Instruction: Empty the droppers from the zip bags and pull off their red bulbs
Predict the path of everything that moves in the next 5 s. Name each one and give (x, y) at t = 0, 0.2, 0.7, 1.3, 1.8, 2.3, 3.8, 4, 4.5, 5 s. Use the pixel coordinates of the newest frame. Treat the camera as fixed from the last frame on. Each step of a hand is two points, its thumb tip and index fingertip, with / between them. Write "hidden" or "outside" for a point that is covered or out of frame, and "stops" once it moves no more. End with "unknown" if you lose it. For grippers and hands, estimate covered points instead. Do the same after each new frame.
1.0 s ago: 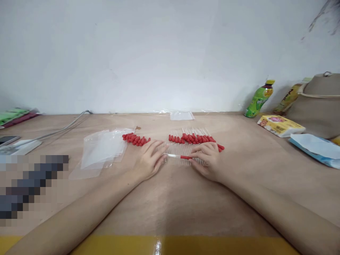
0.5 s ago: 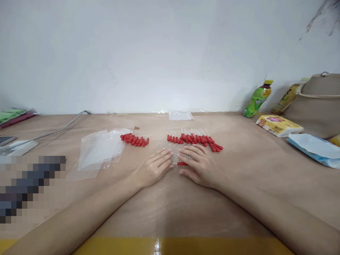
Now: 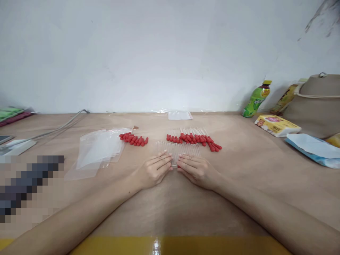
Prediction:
clear glass dropper tube: (174, 166) (174, 167) (173, 166) (151, 142) (155, 152) (155, 153) hidden hidden hidden hidden
red rubber bulb: (180, 164) (180, 165) (180, 166) (219, 133) (217, 144) stops
clear glass dropper tube: hidden hidden hidden hidden hidden hidden (169, 158) (174, 161) (174, 165) (174, 168)
red rubber bulb: hidden hidden hidden hidden hidden hidden (178, 158) (179, 161) (177, 166) (179, 168)
left hand: (171, 169)/(174, 166) (171, 169)/(174, 166) (169, 169)/(173, 167) (147, 147)/(150, 143) (152, 152)/(154, 146) (152, 151)/(155, 148) (168, 160)/(171, 156) (171, 163)/(174, 158) (172, 168)/(176, 166) (169, 170)/(175, 168)
right hand: (180, 169)/(176, 164) (182, 169)/(177, 166) (188, 168)/(179, 166) (215, 135)/(215, 133) (215, 141)/(217, 142) (217, 140)/(216, 143) (186, 160)/(182, 158) (179, 165)/(178, 158) (181, 168)/(176, 164) (186, 170)/(179, 168)

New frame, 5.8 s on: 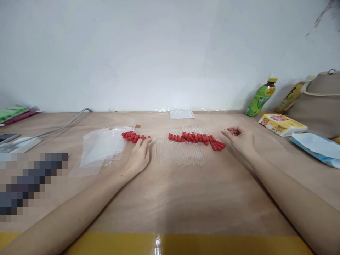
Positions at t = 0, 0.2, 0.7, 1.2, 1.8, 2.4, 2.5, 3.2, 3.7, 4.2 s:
clear glass dropper tube: (151, 142) (152, 143) (156, 151) (156, 152) hidden hidden hidden hidden hidden hidden
red rubber bulb: (232, 131) (225, 135) (220, 141) hidden hidden hidden hidden hidden hidden hidden
clear glass dropper tube: hidden hidden hidden hidden (203, 130) (205, 122) (205, 120) (171, 158) (175, 163) (176, 167)
red rubber bulb: hidden hidden hidden (211, 137) (211, 137) (213, 130) (213, 129) (180, 158) (178, 165) hidden
left hand: (148, 146)/(152, 140) (148, 148)/(152, 142) (156, 149)/(156, 148) (155, 148)/(155, 147) (155, 148)/(155, 147) (154, 147)/(155, 144) (154, 147)/(155, 142) (170, 159)/(175, 156) (174, 165)/(178, 164) (174, 168)/(177, 166)
right hand: (222, 131)/(226, 130) (221, 135)/(224, 136) (218, 138)/(219, 139) (214, 138)/(216, 139) (216, 136)/(216, 138) unknown

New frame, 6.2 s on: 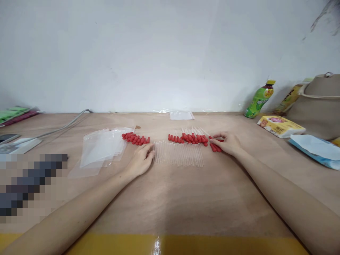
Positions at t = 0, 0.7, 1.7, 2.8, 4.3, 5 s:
clear glass dropper tube: (205, 132) hidden (175, 163) (150, 138) hidden hidden
red rubber bulb: (212, 138) hidden (180, 164) (233, 132) hidden hidden
left hand: (153, 151)/(155, 146) (153, 150)/(155, 143) (171, 164)/(175, 160) (144, 146)/(149, 138) (154, 151)/(156, 148) (156, 152)/(158, 147)

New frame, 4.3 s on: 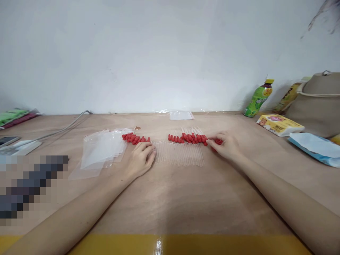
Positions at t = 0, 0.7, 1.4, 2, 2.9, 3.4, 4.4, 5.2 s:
clear glass dropper tube: hidden (199, 130) (167, 161) (172, 166) (172, 165) (161, 154) (151, 148) hidden
red rubber bulb: hidden (204, 138) (174, 162) (176, 168) (178, 166) (193, 158) (218, 139) hidden
left hand: (155, 151)/(157, 149) (156, 152)/(158, 148) (163, 160)/(167, 155) (168, 167)/(170, 164) (169, 167)/(171, 165) (156, 157)/(161, 154) (150, 152)/(153, 151) (152, 151)/(154, 150)
right hand: (209, 140)/(208, 139) (205, 135)/(202, 135) (188, 163)/(178, 164) (175, 168)/(175, 167) (182, 167)/(178, 166) (193, 159)/(190, 156) (217, 141)/(220, 142) (206, 138)/(206, 139)

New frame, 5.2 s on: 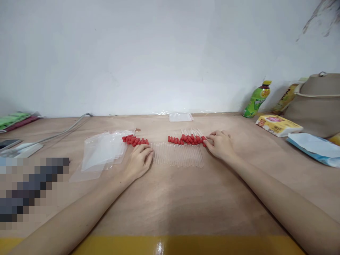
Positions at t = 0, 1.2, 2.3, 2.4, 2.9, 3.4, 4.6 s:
clear glass dropper tube: (200, 133) (171, 161) (174, 166) (175, 167) (174, 166) (149, 145) hidden
red rubber bulb: (205, 140) (182, 162) (182, 166) (183, 167) (183, 166) (219, 134) hidden
left hand: (152, 153)/(154, 152) (167, 162)/(170, 159) (170, 167)/(172, 166) (170, 168)/(172, 167) (165, 166)/(169, 166) (142, 149)/(149, 143) (155, 163)/(157, 152)
right hand: (205, 140)/(205, 140) (183, 165)/(180, 159) (188, 168)/(181, 166) (188, 168)/(181, 166) (192, 166)/(185, 164) (217, 137)/(217, 135) (205, 137)/(210, 142)

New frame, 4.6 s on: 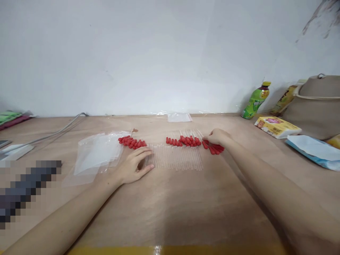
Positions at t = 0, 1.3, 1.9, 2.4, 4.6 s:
clear glass dropper tube: (201, 134) (175, 169) (176, 173) (162, 154) (149, 153)
red rubber bulb: hidden (181, 170) (183, 174) (200, 158) hidden
left hand: (152, 165)/(155, 154) (172, 170)/(175, 165) (170, 174)/(174, 173) (152, 160)/(157, 155) (147, 152)/(148, 150)
right hand: (204, 138)/(209, 143) (182, 170)/(179, 166) (185, 175)/(181, 172) (201, 159)/(197, 155) unknown

